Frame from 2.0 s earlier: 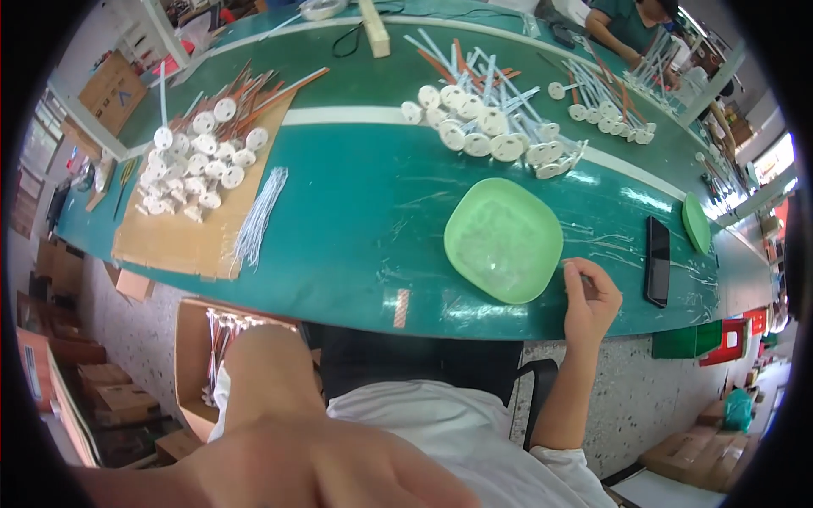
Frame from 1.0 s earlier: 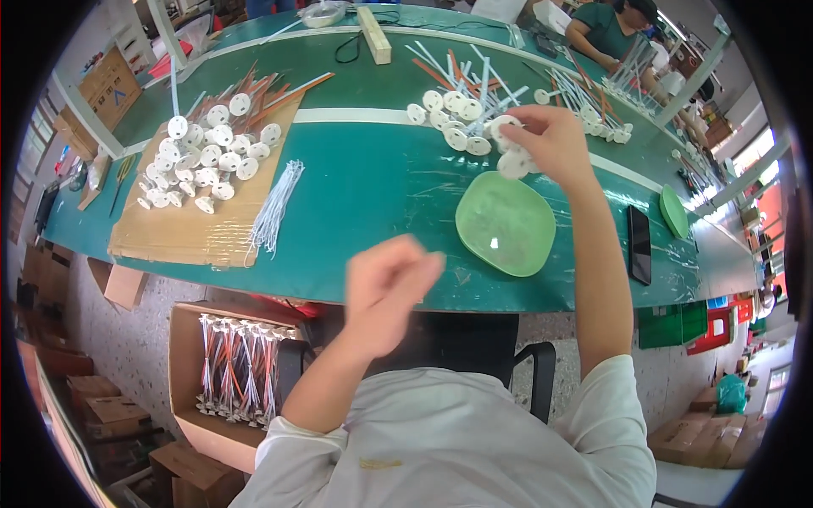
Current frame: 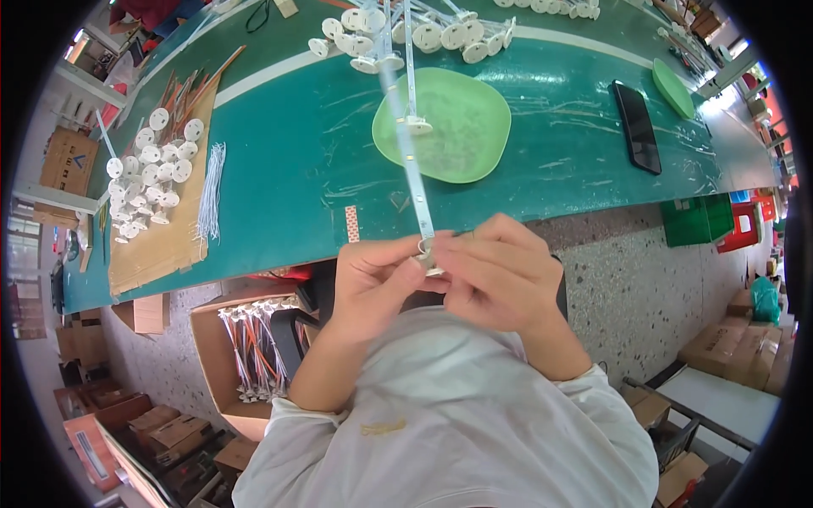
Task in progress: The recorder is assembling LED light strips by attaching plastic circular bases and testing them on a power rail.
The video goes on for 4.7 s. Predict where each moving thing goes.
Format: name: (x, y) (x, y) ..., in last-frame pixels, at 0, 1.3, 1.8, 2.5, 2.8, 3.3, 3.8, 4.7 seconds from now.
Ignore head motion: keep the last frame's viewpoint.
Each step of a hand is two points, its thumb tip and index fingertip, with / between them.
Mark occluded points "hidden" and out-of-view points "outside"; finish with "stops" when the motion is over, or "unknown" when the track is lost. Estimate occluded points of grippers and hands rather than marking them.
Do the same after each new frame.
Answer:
LED strip with round white base: (412, 178) (369, 199) (322, 259) (333, 217) (315, 252) (325, 217) (338, 139) (285, 230)
left hand: (423, 267)/(446, 238) (427, 309)/(440, 257) (442, 310)/(442, 250) (444, 293)/(439, 241) (448, 307)/(445, 256) (433, 296)/(431, 249) (413, 262)/(411, 231) (246, 276)/(255, 255)
right hand: (460, 256)/(445, 251) (454, 287)/(461, 269) (455, 305)/(458, 268) (458, 274)/(457, 259) (450, 291)/(451, 276) (453, 285)/(453, 274) (448, 261)/(449, 237) (439, 139)/(421, 109)

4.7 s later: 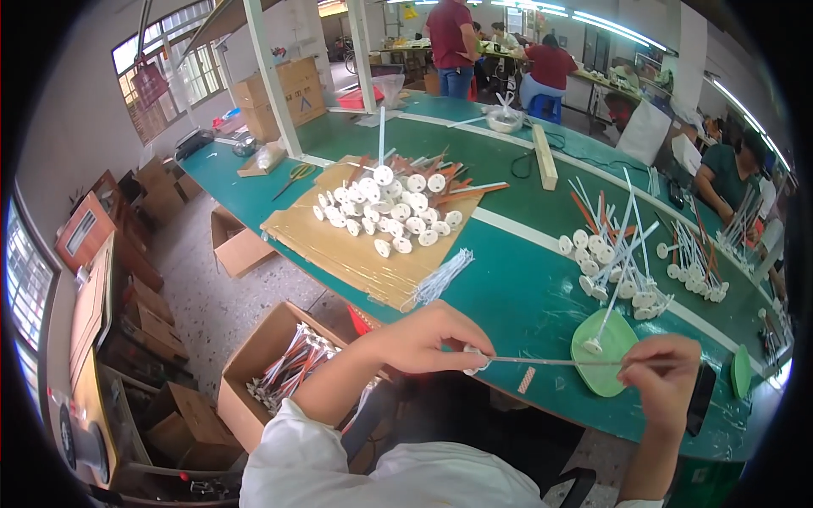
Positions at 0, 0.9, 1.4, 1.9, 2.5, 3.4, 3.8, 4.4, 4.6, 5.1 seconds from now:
LED strip with round white base: (540, 362) (369, 88) hidden hidden hidden hidden hidden hidden hidden hidden
LED strip with round white base: (610, 309) (610, 309) (610, 309) (610, 309) (610, 309) (625, 340) (608, 373) (595, 357) (561, 323) (545, 307)
left hand: (481, 363)/(492, 355) (336, 234)/(327, 229) (343, 241)/(327, 232) (345, 238)/(330, 237) (324, 225)/(316, 223) (596, 396)/(612, 391) (567, 411)/(592, 408) (561, 411)/(583, 395) (546, 383)/(562, 367) (545, 375)/(560, 349)
right hand: (633, 370)/(639, 356) (372, 65)/(374, 64) (286, 13)/(302, 4) outside (653, 444)/(645, 448) (613, 365)/(602, 373) (574, 425)/(591, 424) (576, 423)/(586, 418) (590, 393)/(597, 382) (608, 372)/(608, 365)

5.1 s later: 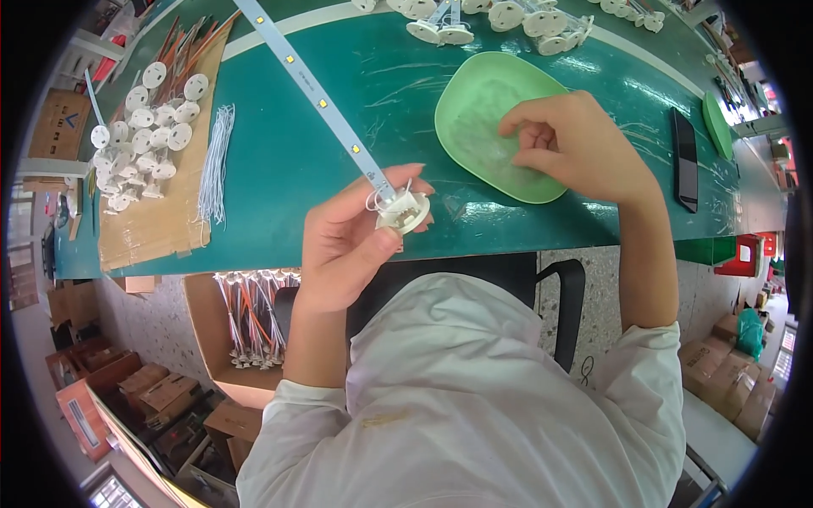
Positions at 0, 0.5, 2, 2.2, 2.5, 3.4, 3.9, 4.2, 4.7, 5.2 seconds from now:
LED strip with round white base: (333, 119) (303, 116) (375, 238) (381, 209) (326, 177) hidden hidden hidden hidden hidden
left hand: (398, 237)/(412, 166) (385, 242)/(400, 171) (458, 369)/(469, 232) (475, 335)/(476, 215) (462, 318)/(461, 211) (145, 67)/(126, 94) (311, 87)/(298, 81) (421, 160)/(412, 161) (379, 154)/(379, 164) (405, 151)/(414, 117)
right hand: (531, 155)/(526, 142) (545, 195)/(544, 173) (517, 316)/(529, 321) (515, 296)/(528, 300) (491, 278)/(497, 278) (619, 172)/(618, 166) outside outside outside outside

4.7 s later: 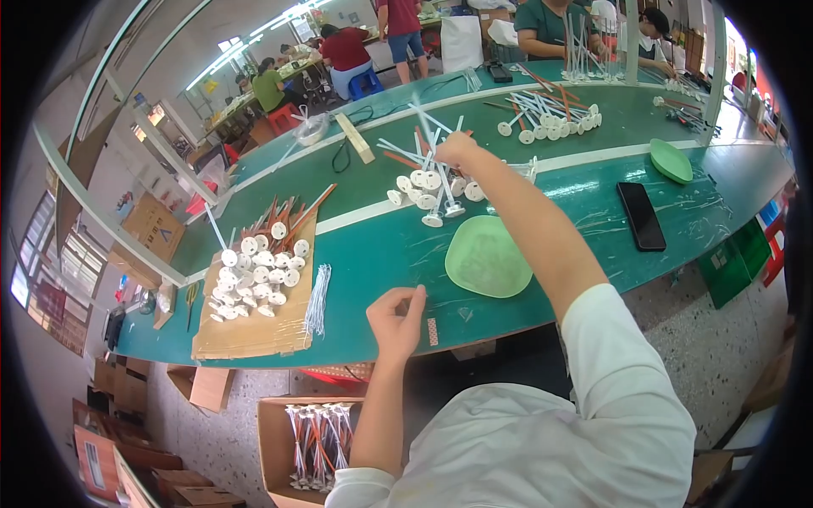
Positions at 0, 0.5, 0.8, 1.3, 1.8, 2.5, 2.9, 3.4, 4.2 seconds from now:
LED strip with round white base: (436, 137) (440, 191) (448, 263) (454, 312) (455, 303) (397, 256) (401, 252) (397, 250) (430, 288)
left hand: (421, 289)/(422, 296) (427, 276)/(433, 262) (431, 343)/(472, 315) (479, 392)/(493, 357) (467, 373)/(485, 346) (425, 310)/(426, 286) (425, 311)/(427, 289) (421, 308)/(425, 287) (394, 337)/(454, 296)
right hand: (440, 158)/(450, 155) (440, 161)/(441, 170) (477, 253)/(477, 238) (490, 382)/(503, 370) (494, 367)/(495, 363) (497, 254)/(491, 235) (482, 250)/(483, 235) (494, 255)/(493, 252) (471, 394)/(468, 379)

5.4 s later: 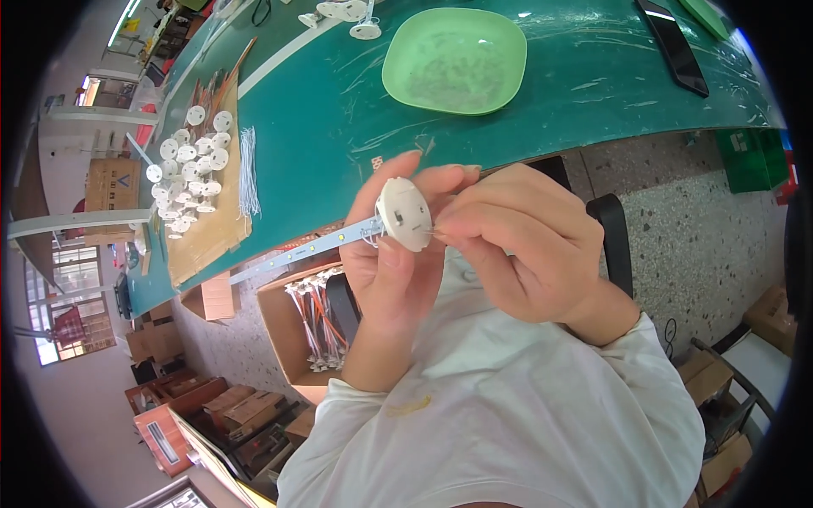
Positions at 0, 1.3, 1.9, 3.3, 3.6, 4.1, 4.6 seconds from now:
LED strip with round white base: (324, 243) (208, 124) (220, 115) (238, 87) stops
LED strip with round white base: hidden hidden hidden outside (376, 89) (379, 123) (348, 100)
left hand: (392, 249)/(396, 143) (310, 140)/(317, 138) (251, 124)/(228, 142) outside (451, 187)/(453, 135) (448, 213)/(444, 165) (423, 174)/(410, 141)
right hand: (456, 225)/(462, 218) (449, 149)/(440, 131) (529, 89)/(531, 82) (543, 77)/(552, 56) (460, 181)/(465, 149) (454, 209)/(449, 188) (446, 152)/(433, 132)

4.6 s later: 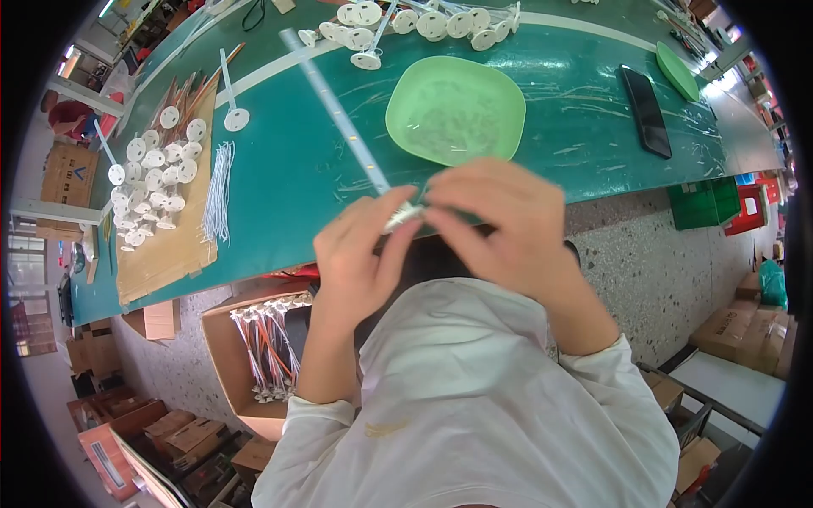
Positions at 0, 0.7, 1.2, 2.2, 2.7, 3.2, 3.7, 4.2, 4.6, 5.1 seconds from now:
LED strip with round white base: (352, 137) (322, 139) (348, 142) (377, 206) (384, 186) (347, 147) (318, 128) (363, 98) (364, 103) (361, 134)
left hand: (416, 223)/(411, 190) (379, 205)/(376, 179) (410, 215)/(401, 160) (463, 291)/(453, 192) (448, 255)/(445, 172) (391, 181)/(402, 96) (464, 172)/(433, 95) (430, 169)/(411, 122) (401, 161)/(390, 123) (412, 205)/(403, 121)
right hand: (449, 207)/(444, 189) (456, 122)/(454, 118) (466, 200)/(459, 192) (488, 260)/(499, 259) (479, 248)/(496, 244) (504, 122)/(508, 105) (481, 164)/(477, 147) (493, 137)/(493, 130) (449, 168)/(445, 155) (474, 188)/(474, 179)

